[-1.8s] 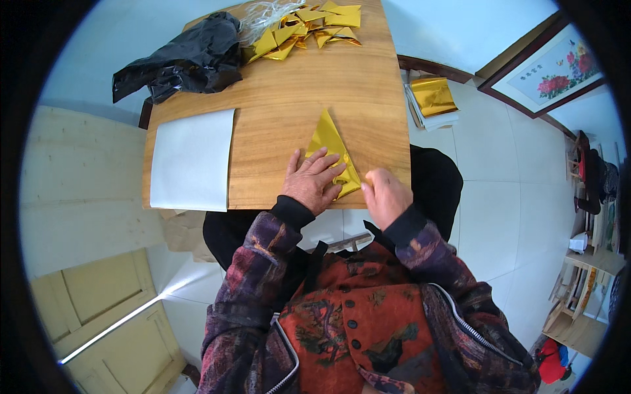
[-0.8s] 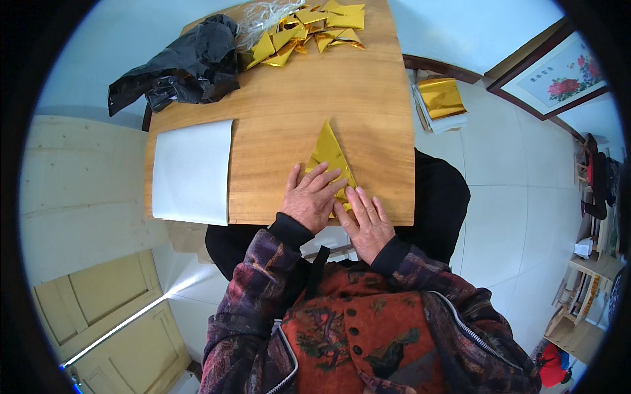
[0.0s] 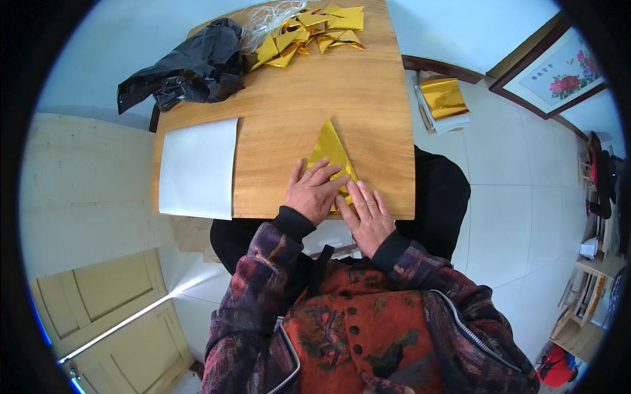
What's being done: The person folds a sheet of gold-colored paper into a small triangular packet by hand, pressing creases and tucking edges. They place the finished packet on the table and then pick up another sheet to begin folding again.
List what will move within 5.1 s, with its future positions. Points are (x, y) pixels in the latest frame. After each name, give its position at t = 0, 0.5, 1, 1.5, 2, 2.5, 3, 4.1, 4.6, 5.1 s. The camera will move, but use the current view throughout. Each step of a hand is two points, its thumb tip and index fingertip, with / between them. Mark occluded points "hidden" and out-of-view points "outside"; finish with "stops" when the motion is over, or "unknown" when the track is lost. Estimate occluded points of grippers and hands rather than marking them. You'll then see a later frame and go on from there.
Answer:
folded gold foil paper: (332, 167) (332, 167) (332, 167) (332, 167) (332, 167) (332, 167) (332, 167) (338, 177) (339, 192) (340, 197)
left hand: (334, 193)/(346, 177) (336, 188)/(348, 175) (337, 186)/(347, 174) (323, 202)/(328, 188) (335, 216)/(339, 202) (329, 224)/(335, 209) (332, 233)/(328, 207) (335, 178)/(341, 153) (325, 195)/(328, 165) (322, 170)/(320, 165)
right hand: (351, 219)/(340, 196) (362, 220)/(352, 199) (372, 223)/(378, 185) (356, 228)/(343, 194) (360, 228)/(344, 194) (361, 226)/(343, 195) (359, 225)/(342, 195) (363, 220)/(348, 197) (365, 208)/(364, 196) (366, 193)/(365, 180)

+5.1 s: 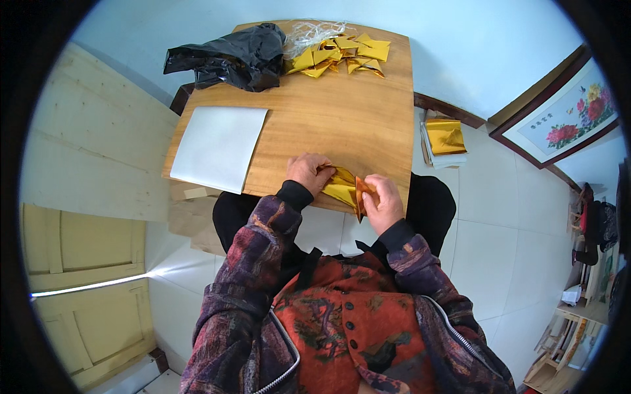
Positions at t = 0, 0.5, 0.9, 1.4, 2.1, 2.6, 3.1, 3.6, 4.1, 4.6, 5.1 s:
folded gold foil paper: (344, 189) (344, 189) (344, 190) (341, 188) (339, 187) (348, 197) (375, 200) (357, 192) (351, 182) (353, 191) (349, 200)
left hand: (330, 170)/(329, 166) (332, 171)/(331, 167) (323, 187)/(329, 180) (322, 193)/(339, 179) (333, 213)/(349, 188) (344, 207)/(350, 193) (368, 210)/(360, 211) (358, 186)/(360, 191) (321, 185)/(317, 169) (343, 197)/(347, 169) (340, 203)/(355, 178)
right hand: (365, 196)/(366, 183) (361, 202)/(358, 191) (365, 203)/(363, 189) (362, 203)/(358, 190) (363, 228)/(358, 199) (363, 211)/(360, 201) (382, 191)/(389, 194) (368, 179)/(369, 171) (359, 179)/(363, 179) (377, 194)/(375, 185) (369, 224)/(357, 206)

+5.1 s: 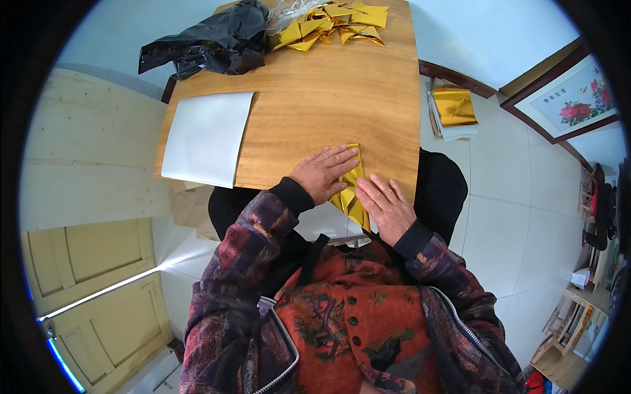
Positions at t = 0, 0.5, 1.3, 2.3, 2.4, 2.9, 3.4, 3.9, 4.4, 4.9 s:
folded gold foil paper: (350, 186) (352, 177) (351, 174) (353, 170) stops
right hand: (374, 209)/(359, 191) (367, 203)/(359, 189) (369, 200)/(362, 191) (369, 180)/(373, 177) (369, 180)/(374, 176) (366, 179)/(373, 171) (368, 177)/(373, 177) (368, 180)/(374, 179) (364, 189)/(361, 171) (364, 174)/(376, 170)

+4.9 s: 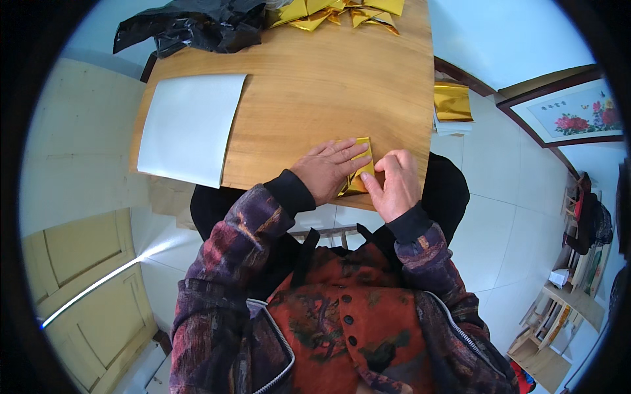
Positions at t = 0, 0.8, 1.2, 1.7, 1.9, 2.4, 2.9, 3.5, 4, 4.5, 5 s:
left hand: (342, 179)/(368, 158) (335, 194)/(368, 157) (335, 196)/(369, 157) (336, 194)/(368, 150) (336, 193)/(367, 151) (336, 195)/(366, 156) (333, 195)/(367, 152) (330, 194)/(365, 151) (327, 193)/(365, 159) (328, 190)/(365, 160) (332, 186)/(365, 160)
right hand: (367, 175)/(381, 172) (369, 176)/(380, 174) (368, 179)/(377, 176) (371, 181)/(379, 181) (377, 184)/(385, 186) (378, 194)/(379, 188) (375, 181)/(381, 184) (369, 178)/(378, 179) (370, 176)/(376, 178) (370, 176)/(377, 178) (376, 184)/(379, 179)

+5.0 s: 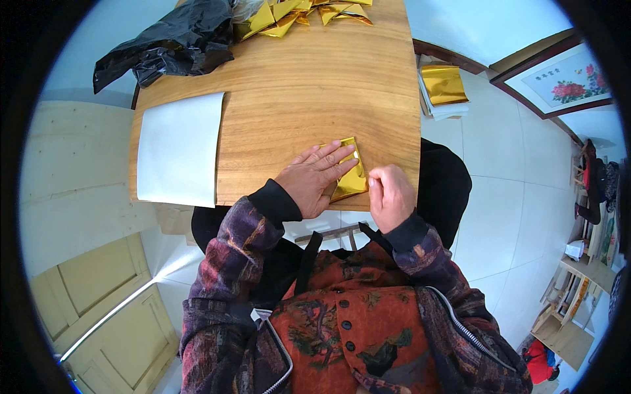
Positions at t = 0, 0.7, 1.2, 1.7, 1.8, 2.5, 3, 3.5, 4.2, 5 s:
left hand: (325, 190)/(355, 159) (330, 190)/(355, 158) (332, 188)/(359, 157) (335, 190)/(360, 158) stops
right hand: (369, 182)/(371, 178) (349, 230)/(340, 199) (353, 221)/(342, 197) (355, 220)/(340, 197) (354, 219)/(340, 197) (353, 219)/(338, 197) (351, 217)/(336, 197) (347, 216)/(332, 196) (359, 217)/(348, 195) (378, 213)/(379, 196)

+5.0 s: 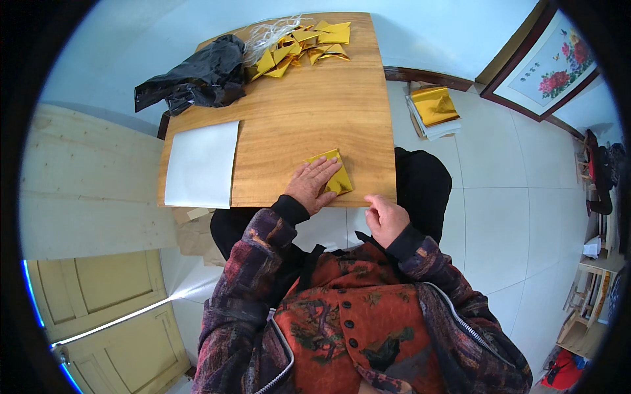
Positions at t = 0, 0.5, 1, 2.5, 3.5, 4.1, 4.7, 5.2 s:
folded gold foil paper: (332, 174) (334, 178) (329, 206) (315, 233) (322, 217) (326, 197) stops
left hand: (332, 196)/(338, 163) (332, 190)/(329, 146) (321, 205)/(308, 195) (313, 235)/(306, 231) (324, 218)/(322, 195) (342, 234)/(337, 194) (333, 225)/(336, 204) (331, 225)/(339, 219)
right hand: (367, 214)/(367, 199) (356, 215)/(358, 191) (352, 212)/(351, 201) (350, 227)/(353, 224) (353, 222)/(360, 221) (361, 208)/(369, 210) (351, 210)/(353, 202) (354, 206)/(359, 213)

